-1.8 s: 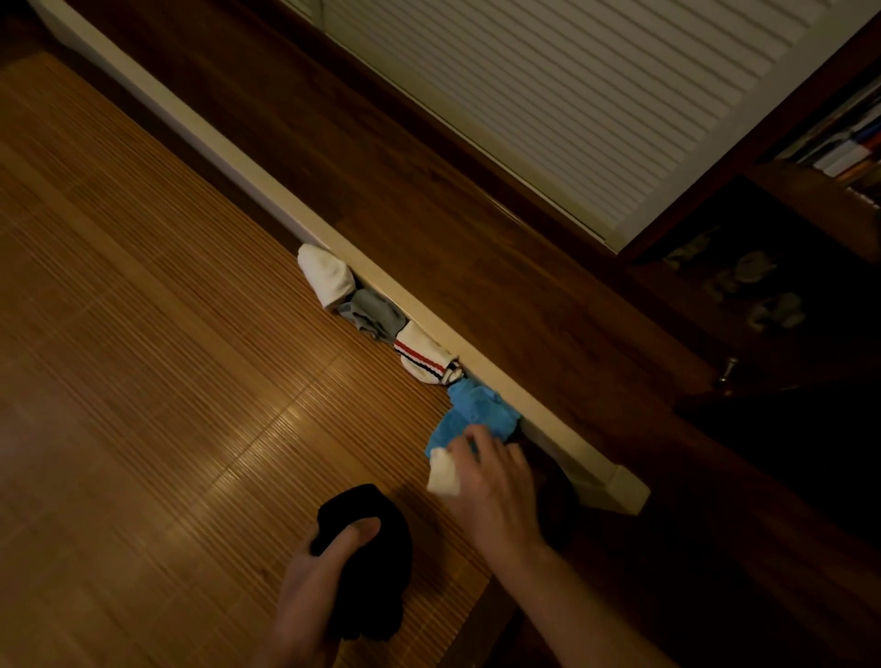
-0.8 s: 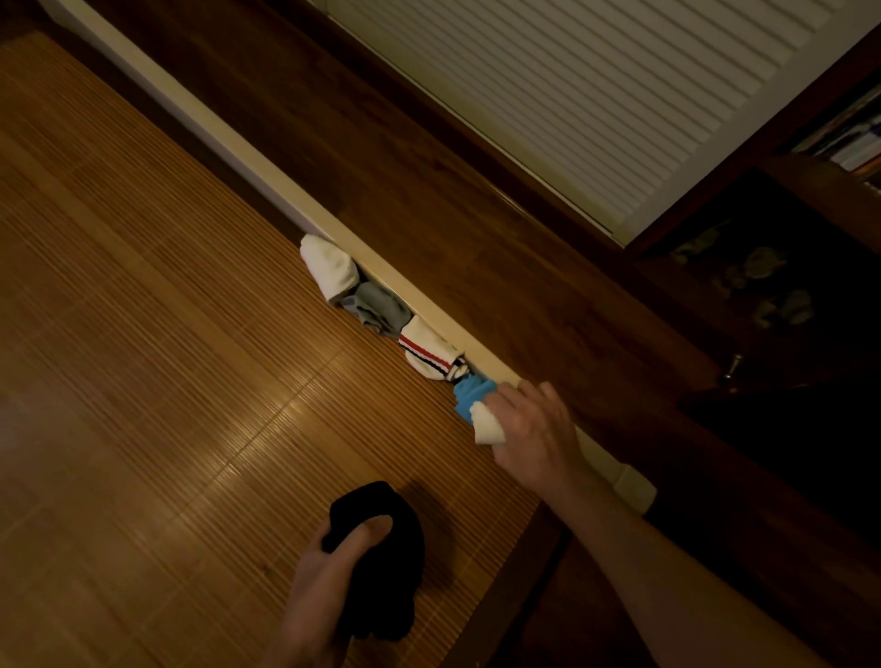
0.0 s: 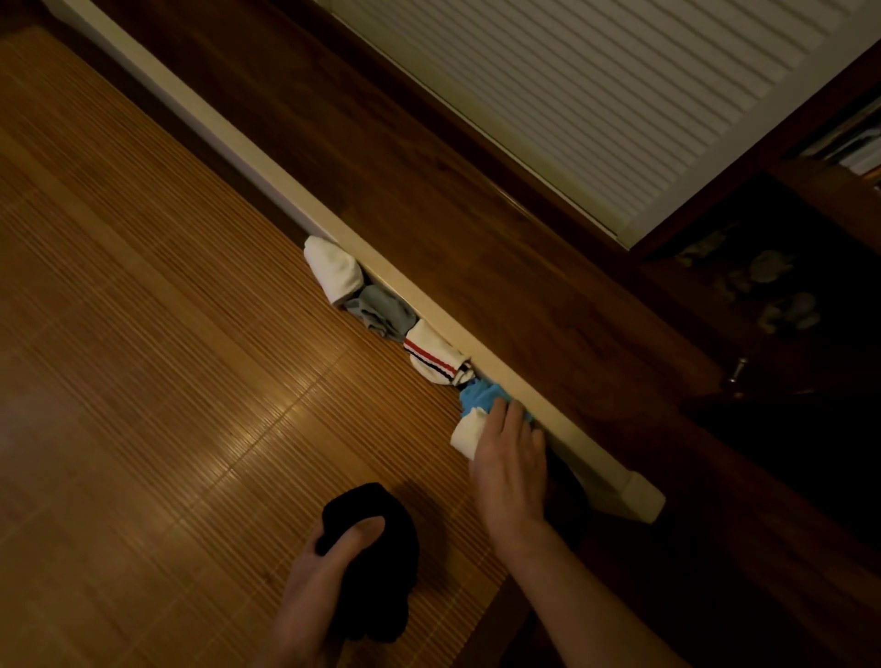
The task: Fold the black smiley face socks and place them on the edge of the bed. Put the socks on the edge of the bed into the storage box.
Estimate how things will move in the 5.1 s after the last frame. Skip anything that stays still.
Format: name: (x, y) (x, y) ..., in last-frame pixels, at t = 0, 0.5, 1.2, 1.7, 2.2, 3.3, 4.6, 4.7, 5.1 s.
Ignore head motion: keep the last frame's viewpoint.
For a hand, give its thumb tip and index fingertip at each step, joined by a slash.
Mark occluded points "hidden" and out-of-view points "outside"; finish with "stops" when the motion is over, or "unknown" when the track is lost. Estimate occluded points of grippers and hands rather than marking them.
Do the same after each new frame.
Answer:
rolled blue socks: (482, 398) (471, 393) (447, 412) (440, 419) (420, 508) hidden hidden hidden outside
rolled white socks with black and yellow print: (469, 434) (476, 412) (454, 431) (449, 434) (463, 502) hidden hidden hidden outside
plain black socks: (390, 558) (363, 560) (339, 581) (334, 610) outside hidden hidden hidden outside
black socks with yellow stripes: (352, 572) (324, 578) (299, 601) (293, 633) outside hidden hidden hidden hidden
left hand: (387, 535)/(367, 516) (356, 536)/(343, 525) (328, 552)/(320, 535) (323, 583)/(315, 564) (159, 665)/(165, 630) unknown
right hand: (467, 462)/(498, 398) (470, 433)/(496, 398) (445, 458)/(468, 407) (448, 457)/(459, 407) (399, 540)/(438, 487) unknown

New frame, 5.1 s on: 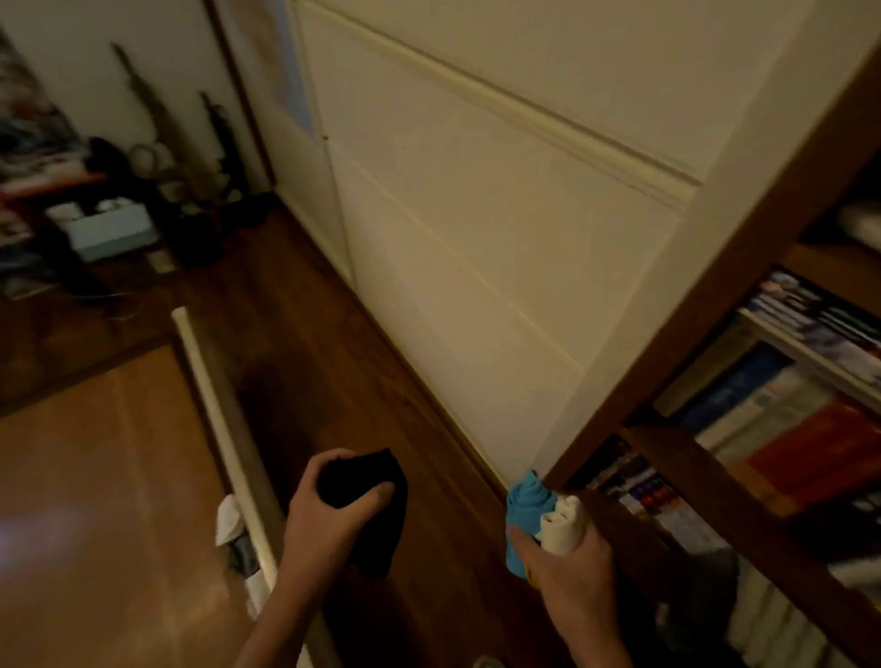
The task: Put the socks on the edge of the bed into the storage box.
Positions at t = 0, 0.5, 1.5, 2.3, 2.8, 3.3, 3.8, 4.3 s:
rolled blue socks: (526, 512) (354, 328) (163, 92) outside outside outside outside outside
rolled white socks with black and yellow print: (560, 529) (390, 333) (194, 108) outside outside outside outside outside
plain black socks: (383, 512) (232, 393) (95, 151) outside outside outside outside outside
black socks with yellow stripes: (343, 486) (189, 389) (65, 148) outside outside outside outside outside
left hand: (390, 485)/(362, 458) (239, 375)/(208, 372) (93, 144)/(69, 140) outside outside outside outside outside
right hand: (504, 527)/(547, 496) (364, 360)/(379, 334) (183, 132)/(191, 117) outside outside outside outside outside

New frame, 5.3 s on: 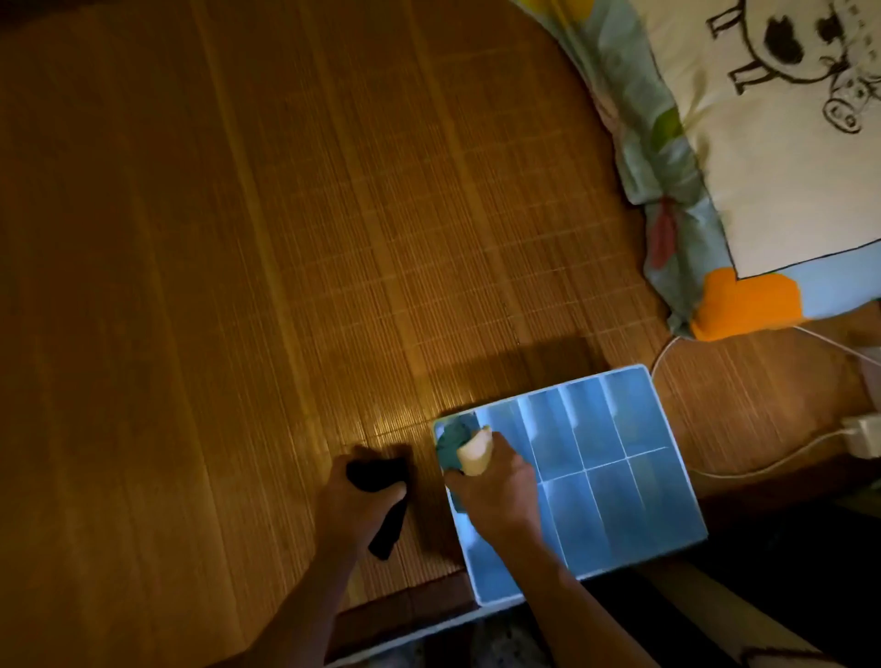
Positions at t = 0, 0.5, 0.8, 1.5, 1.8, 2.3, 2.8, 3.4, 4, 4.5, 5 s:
rolled blue socks: (453, 445) (451, 426) (451, 430) (466, 437) stops
rolled white socks with black and yellow print: (475, 452) (453, 449) (456, 460) (531, 432) (510, 427) (496, 424) (508, 426) stops
plain black socks: (391, 507) (413, 507) (412, 523) (428, 512) (433, 509) (428, 500) (442, 475) (550, 465) (565, 422) (575, 433) (609, 471)
black socks with yellow stripes: (365, 477) (376, 482) (374, 496) (385, 485) (390, 481) (384, 471) (400, 458) (498, 495) (513, 485) (506, 493) (531, 508)
left hand: (404, 487)/(371, 463) (420, 485)/(387, 464) (421, 496)/(388, 477) (432, 484)/(405, 468) (439, 483)/(410, 466) (433, 470)/(403, 452) (453, 456)/(418, 440) (522, 447)/(513, 429) (539, 434)/(526, 442) (516, 418)/(533, 437) (570, 465)/(559, 462)
right hand: (445, 468)/(472, 450) (436, 462)/(467, 434) (449, 474)/(475, 420) (508, 434)/(522, 439) (499, 448)/(514, 428) (501, 458)/(500, 430) (458, 496)/(468, 431) (513, 468)/(530, 449) (551, 434)/(571, 421) (558, 440)/(553, 440) (593, 451)/(561, 441)

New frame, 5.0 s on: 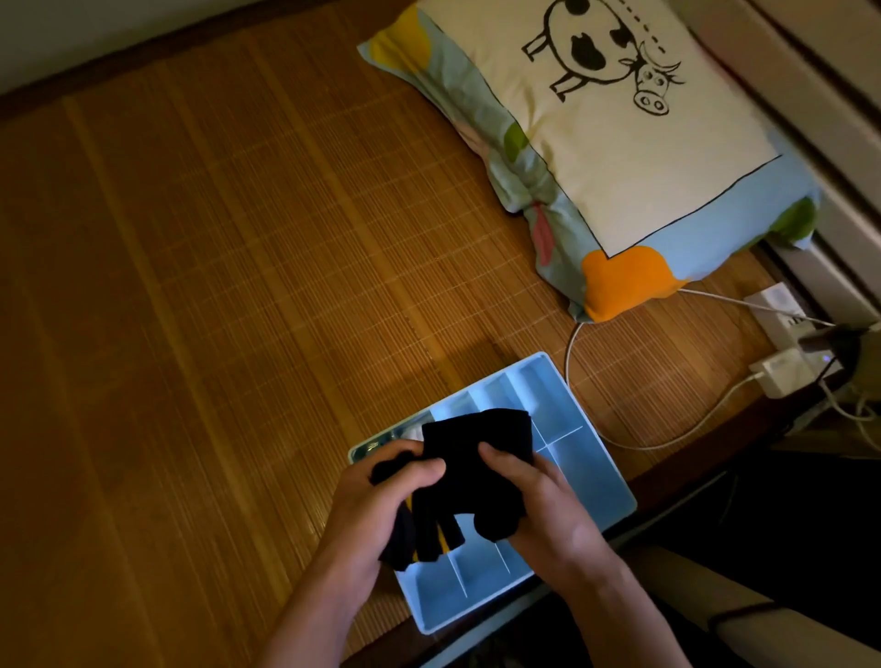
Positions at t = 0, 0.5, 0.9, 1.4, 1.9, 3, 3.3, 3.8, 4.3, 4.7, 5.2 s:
plain black socks: (485, 463) (496, 474) (517, 490) (496, 465) (501, 459) (455, 417) (459, 424) (471, 435) stops
black socks with yellow stripes: (417, 519) (416, 530) (437, 547) (462, 517) (458, 533) (386, 559) (376, 559) (424, 510) (490, 457) (518, 419) (501, 409)
left hand: (448, 466)/(444, 466) (440, 469)/(440, 466) (467, 487)/(474, 468) (501, 485)/(493, 474) (486, 501)/(491, 472) (415, 533)/(407, 507) (405, 532)/(398, 507) (429, 453)/(434, 467) (461, 393)/(494, 408) (429, 381)/(462, 386) (364, 413)/(406, 416)
right hand: (478, 447)/(453, 446) (526, 433)/(461, 440) (544, 445)/(480, 435) (507, 453)/(470, 445) (482, 462)/(488, 442) (450, 440)/(479, 409) (454, 442)/(475, 417) (411, 519)/(419, 463) (478, 472)/(492, 454) (510, 436)/(531, 408) (520, 440)/(515, 419)

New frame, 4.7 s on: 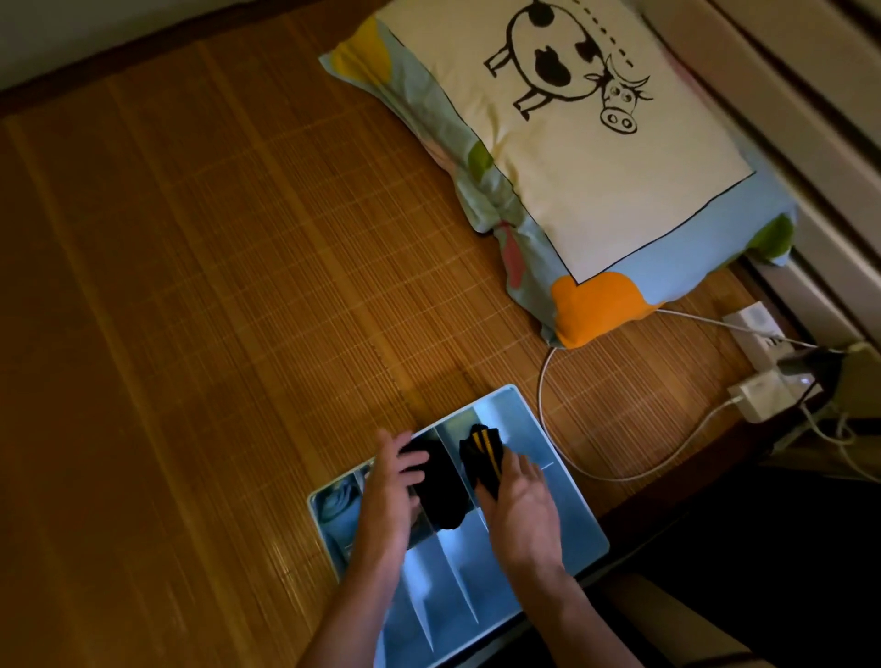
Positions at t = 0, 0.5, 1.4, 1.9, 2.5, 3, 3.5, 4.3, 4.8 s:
black socks with yellow stripes: (483, 459) (467, 445) (465, 455) stops
left hand: (382, 430)/(423, 427) (311, 468)/(361, 464) outside unknown
right hand: (475, 478)/(498, 446) (487, 477)/(482, 456) (432, 655)/(367, 617) unknown

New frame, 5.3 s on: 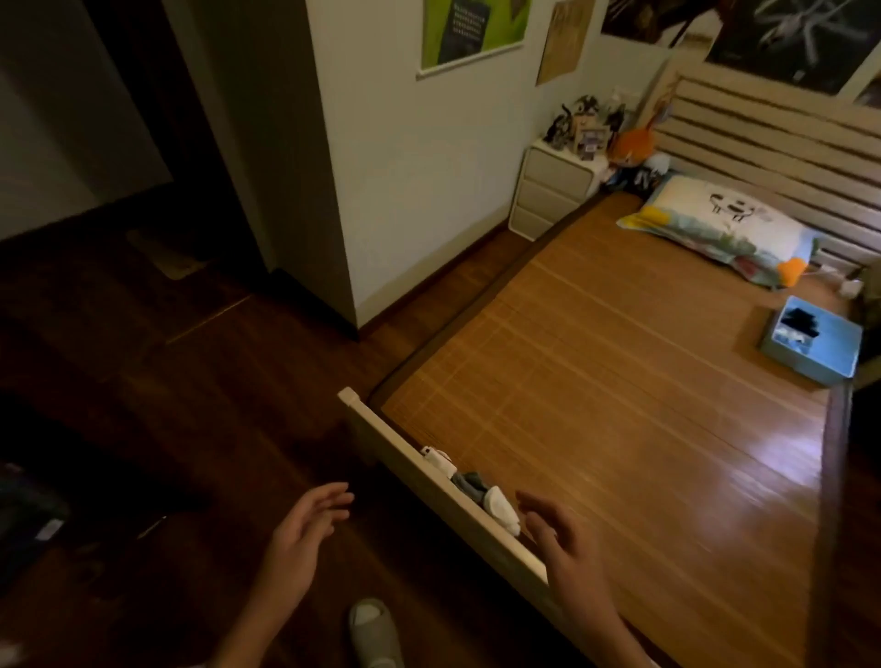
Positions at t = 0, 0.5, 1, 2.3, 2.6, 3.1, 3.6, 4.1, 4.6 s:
white socks with red and navy stripes: (439, 461) (439, 461) (439, 461) (442, 451) (473, 472) (480, 495) (471, 497) (484, 429) (545, 345)
rolled gray socks: (469, 486) (469, 486) (469, 486) (469, 486) (479, 489) (482, 474) (485, 458) (488, 440) (564, 363)
rolled plain white socks: (501, 510) (501, 510) (501, 510) (502, 502) (504, 497) (515, 513) (511, 517) (541, 479) (616, 452)
left hand: (327, 504)/(348, 488) (374, 383)/(390, 376) (439, 430)/(447, 429) (441, 457)/(445, 450) (467, 473)/(476, 470) (471, 491)/(494, 482) (461, 499)/(471, 485) (486, 445)/(500, 433) (540, 373)/(563, 350)
right hand: (527, 514)/(514, 495) (513, 426)/(507, 411) (503, 452)/(503, 435) (496, 500)/(504, 499) (496, 497)/(504, 494) (505, 510)/(514, 508) (502, 512)/(509, 515) (525, 469)/(539, 468) (588, 437)/(610, 432)

